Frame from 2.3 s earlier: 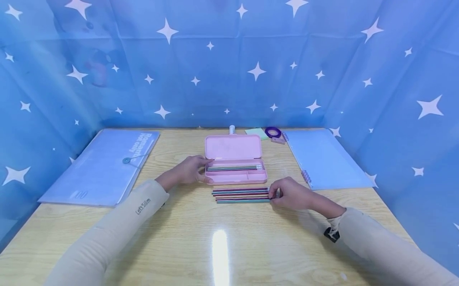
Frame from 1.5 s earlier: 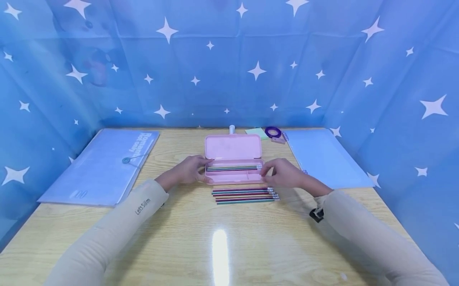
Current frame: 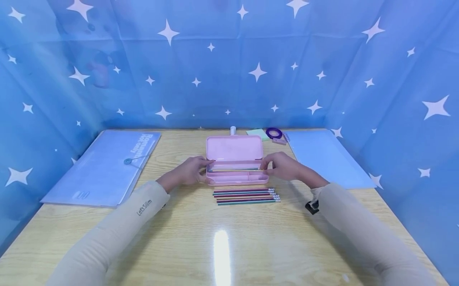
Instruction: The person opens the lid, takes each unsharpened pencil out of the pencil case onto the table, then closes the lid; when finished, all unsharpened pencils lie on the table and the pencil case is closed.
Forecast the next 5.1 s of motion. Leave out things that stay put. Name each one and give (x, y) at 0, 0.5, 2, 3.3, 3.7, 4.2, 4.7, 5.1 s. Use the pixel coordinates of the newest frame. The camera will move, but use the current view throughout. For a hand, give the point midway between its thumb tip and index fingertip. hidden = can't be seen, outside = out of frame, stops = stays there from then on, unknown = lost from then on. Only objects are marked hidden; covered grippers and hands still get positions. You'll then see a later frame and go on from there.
yellow striped pencil: (237, 170) (247, 195) (250, 205) stops
green striped pencil: (235, 170) (235, 170) (235, 170) (235, 169) (235, 169) (241, 169) (251, 185) (251, 205)
right hand: (267, 172) (278, 193) (268, 173) (262, 169) (262, 169) (269, 168) (283, 186) (284, 202)

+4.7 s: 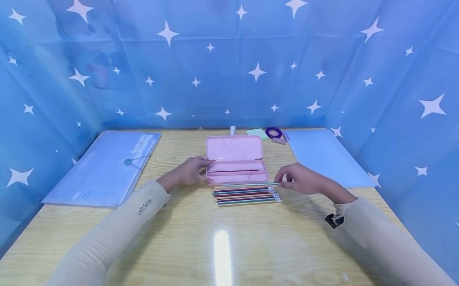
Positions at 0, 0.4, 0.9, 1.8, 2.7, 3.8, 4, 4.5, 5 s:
green striped pencil: (250, 184) (251, 204) stops
red striped pencil: (235, 171) (235, 171) (235, 171) (235, 171) (235, 171) (247, 208) (249, 210) stops
right hand: (283, 185) (284, 201) (281, 206) (263, 173) (261, 170) (278, 204) (281, 208) (283, 207) (267, 178)

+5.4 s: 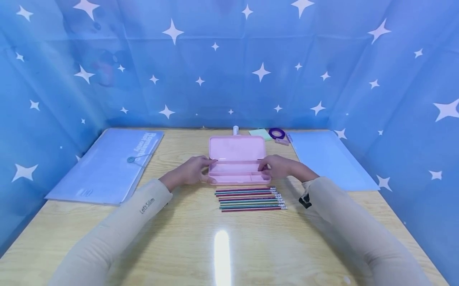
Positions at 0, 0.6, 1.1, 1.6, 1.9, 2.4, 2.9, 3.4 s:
teal striped pencil: (237, 172) (242, 170) (253, 206) (253, 212) stops
right hand: (266, 171) (270, 172) (288, 201) (287, 213) (286, 211) (277, 178) (271, 164) (271, 165)

